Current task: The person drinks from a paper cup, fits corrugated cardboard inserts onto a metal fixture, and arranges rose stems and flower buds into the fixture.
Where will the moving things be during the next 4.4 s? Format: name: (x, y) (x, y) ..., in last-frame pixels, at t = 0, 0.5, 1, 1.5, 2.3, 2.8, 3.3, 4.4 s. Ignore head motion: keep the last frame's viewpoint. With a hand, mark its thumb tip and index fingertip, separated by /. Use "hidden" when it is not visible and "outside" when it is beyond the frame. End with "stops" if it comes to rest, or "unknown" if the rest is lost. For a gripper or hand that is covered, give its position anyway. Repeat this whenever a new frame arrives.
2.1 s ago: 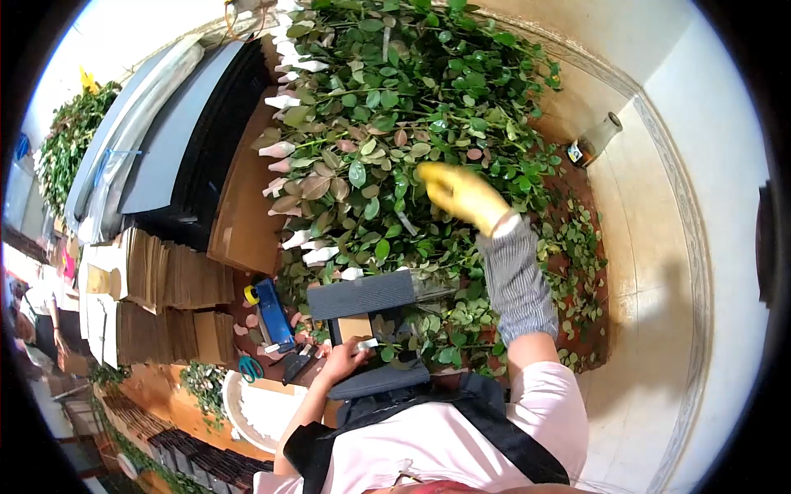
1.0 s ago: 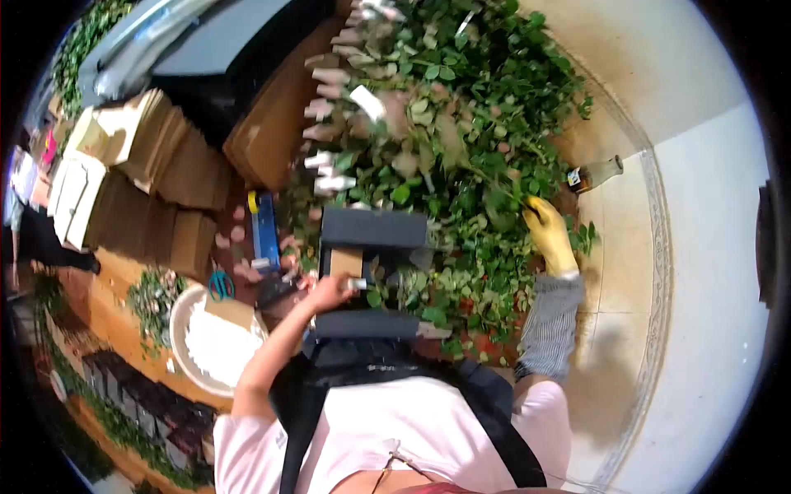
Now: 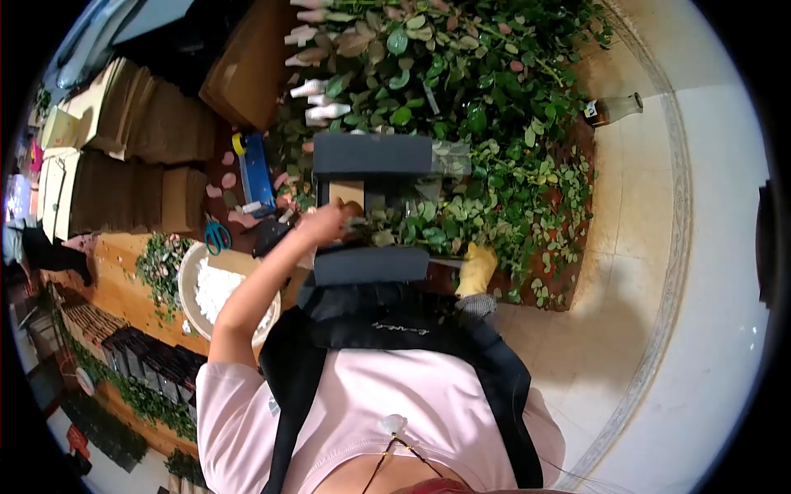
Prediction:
pink rose with leafy stem: hidden (428, 13) (431, 11) (410, 211) (404, 221) (404, 221) (404, 221) hidden
pink rose with leafy stem: hidden hidden hidden hidden (432, 36) (446, 31) (408, 142) (410, 126)
right hand: (472, 250)/(471, 255) (498, 186)/(501, 166) (467, 26)/(463, 16) (467, 221)/(464, 215) (469, 51)/(467, 42) (474, 57)/(473, 45) (461, 161)/(458, 158) (481, 48)/(496, 20)

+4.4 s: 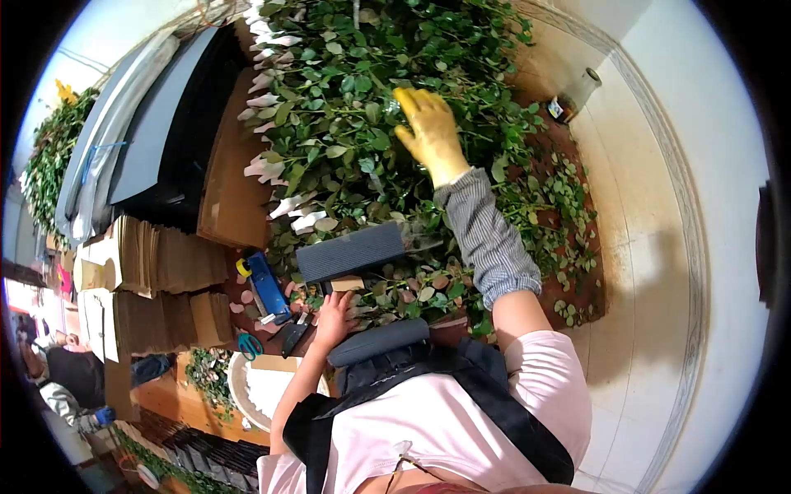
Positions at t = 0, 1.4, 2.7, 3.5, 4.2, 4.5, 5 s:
pink rose with leafy stem: hidden hidden hidden (356, 68) (403, 284) (406, 289) (397, 246)
right hand: (403, 122)/(402, 89) (407, 217)/(405, 203) (427, 214)/(428, 209) (471, 94)/(463, 76) (463, 280)/(459, 277) (460, 281)/(457, 274) (508, 225)/(497, 213)

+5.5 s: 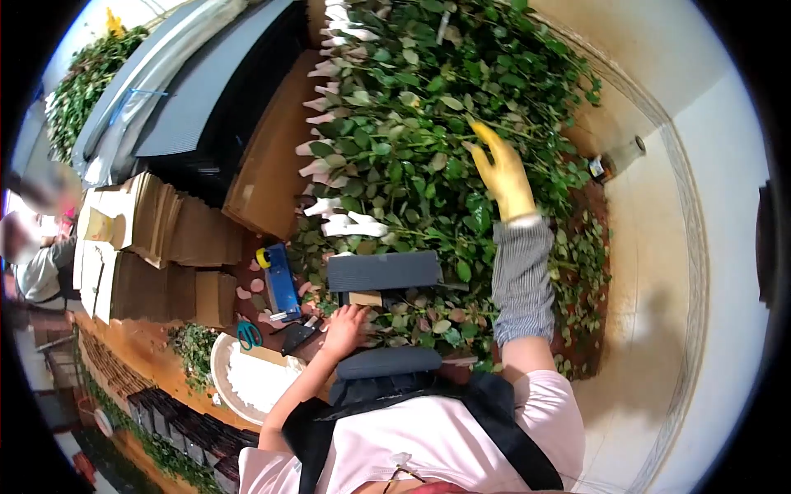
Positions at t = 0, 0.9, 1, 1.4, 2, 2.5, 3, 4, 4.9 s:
pink rose with leafy stem: hidden (429, 286) (423, 305) (421, 314) (417, 317) hidden hidden hidden hidden
pink rose with leafy stem: hidden (408, 158) (408, 158) (408, 158) (413, 156) (418, 298) (411, 312) hidden hidden
left hand: (363, 334)/(367, 308) (363, 334)/(363, 307) (364, 334)/(362, 310) (361, 324)/(365, 308) (364, 327)/(367, 302) (366, 333)/(361, 305) (369, 330)/(363, 309) (346, 327)/(342, 313) (337, 332)/(341, 333)
right hand: (475, 147)/(477, 125) (520, 286)/(506, 279) (480, 313)/(478, 308) (466, 322)/(469, 317) (454, 161)/(449, 148) (495, 299)/(481, 291) (458, 309)/(462, 298) (354, 334)/(337, 316) (382, 343)/(387, 338)

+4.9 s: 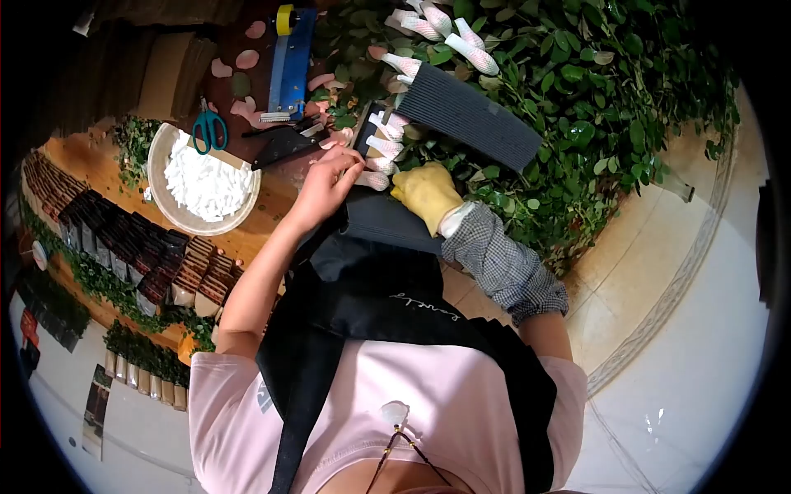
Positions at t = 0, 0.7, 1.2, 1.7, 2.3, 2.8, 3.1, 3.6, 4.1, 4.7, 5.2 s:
bunch of white foam net sleeves: (382, 151) (389, 141) (347, 153) (378, 142) (364, 148) (332, 176) (384, 141) hidden hidden hidden hidden
left hand: (357, 165)/(359, 167) (378, 169)/(362, 160) (326, 160)/(326, 165) (387, 148)/(367, 148) (377, 136)/(363, 134) (346, 142)/(335, 145) (385, 141)/(378, 139) (251, 186)/(246, 178) (398, 154)/(385, 140) (395, 173)/(398, 138) (400, 173)/(404, 144)
right hand: (397, 192)/(404, 188) (399, 178)/(410, 167) (408, 177)/(413, 173) (406, 165)/(419, 157) (419, 151)/(433, 144) (418, 145)/(433, 142) (425, 145)/(433, 136) (408, 164)/(417, 155) (410, 156)/(408, 144) (411, 168)/(421, 165) (414, 167)/(420, 161)

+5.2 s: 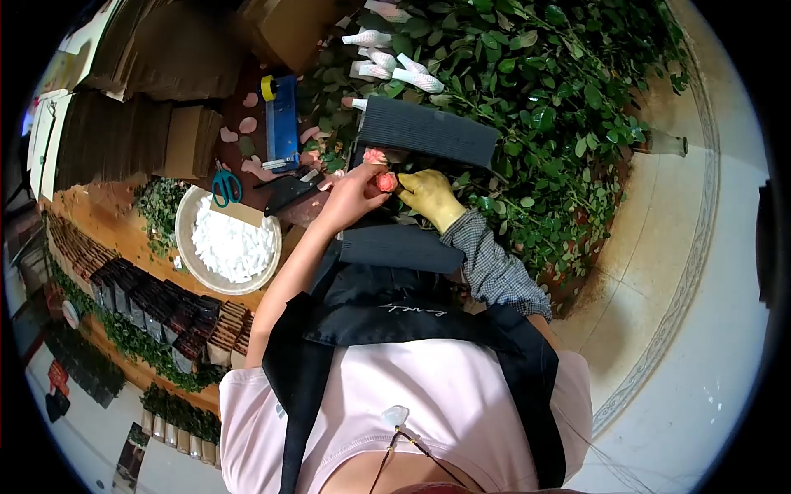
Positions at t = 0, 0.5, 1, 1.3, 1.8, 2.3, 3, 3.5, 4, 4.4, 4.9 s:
pink rose with leafy stem: hidden hidden (493, 25) (493, 25) outside (596, 79) (434, 210) (441, 211) (452, 197) (432, 197) (405, 213)
white foam net sleeve: hidden hidden outside outside outside (558, 8) (343, 190) hidden hidden hidden hidden
left hand: (385, 196)/(383, 170) (389, 192)/(389, 174) (384, 183)/(375, 169) (291, 248)/(281, 241) (285, 273)/(283, 272) (313, 220)/(314, 208) (292, 195)/(301, 185) (366, 252)/(346, 201) (340, 200)/(335, 185) (359, 182)/(362, 170) (369, 197)/(360, 196)
right hand: (400, 192)/(404, 185) (400, 192)/(404, 184) (394, 183)/(398, 174) (489, 164)/(470, 126) (518, 3)/outside (627, 146)/(630, 133) (530, 233)/(524, 220) (501, 241)/(494, 230) (512, 237)/(509, 227) (484, 223)/(486, 210) (383, 185)/(393, 181)

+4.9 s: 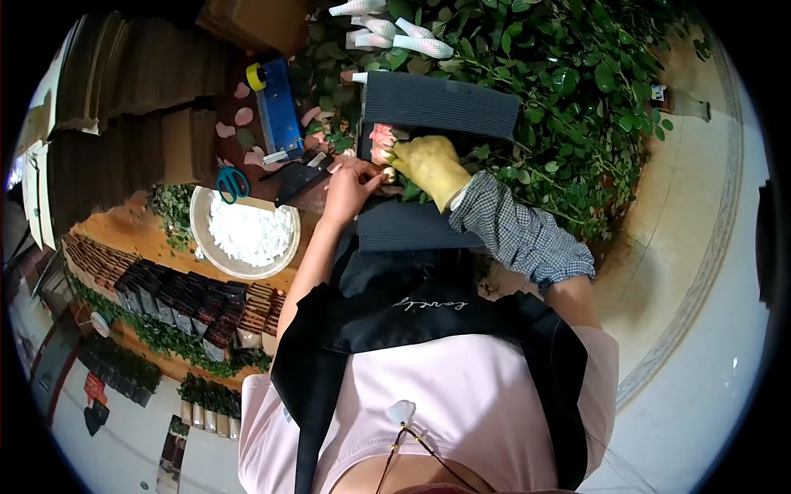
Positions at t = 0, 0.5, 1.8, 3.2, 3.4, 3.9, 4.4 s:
left hand: (383, 176)/(373, 175) (332, 174)/(331, 166) (384, 189)/(382, 177) (417, 179)/(404, 167) (421, 184)/(410, 177) (416, 180)/(406, 169) (417, 179)/(401, 166)
right hand: (397, 161)/(406, 156) (399, 179)/(409, 166) (402, 174)/(410, 157) (404, 160)/(403, 139) (408, 154)/(411, 140) (407, 149)/(415, 135) (414, 150)/(420, 136)

